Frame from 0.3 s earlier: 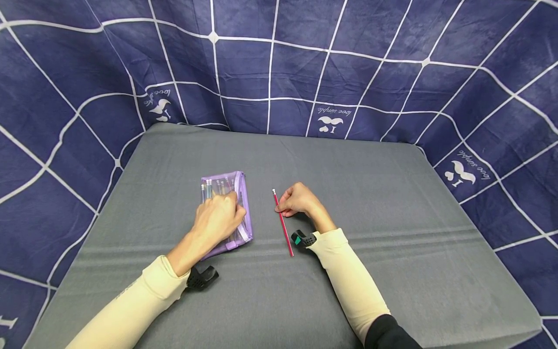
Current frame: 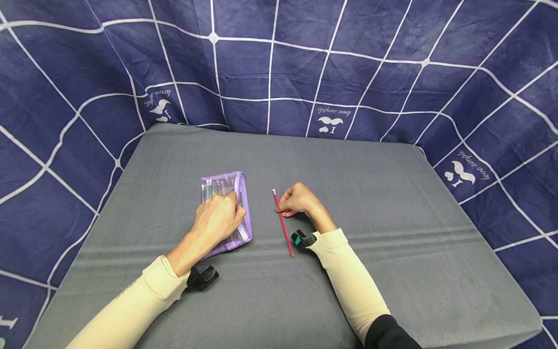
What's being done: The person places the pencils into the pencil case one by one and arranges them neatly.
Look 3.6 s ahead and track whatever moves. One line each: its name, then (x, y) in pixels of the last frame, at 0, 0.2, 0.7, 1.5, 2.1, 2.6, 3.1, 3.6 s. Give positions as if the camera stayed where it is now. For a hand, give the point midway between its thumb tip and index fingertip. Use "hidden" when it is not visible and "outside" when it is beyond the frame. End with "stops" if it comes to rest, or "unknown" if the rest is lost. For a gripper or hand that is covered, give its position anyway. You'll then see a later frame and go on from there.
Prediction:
red pencil: (283, 223) (283, 223) (284, 219) (275, 212) (261, 206) (254, 205) (247, 205) hidden
right hand: (275, 211) (275, 210) (276, 207) (270, 199) (256, 193) (248, 191) (241, 191) (233, 192)

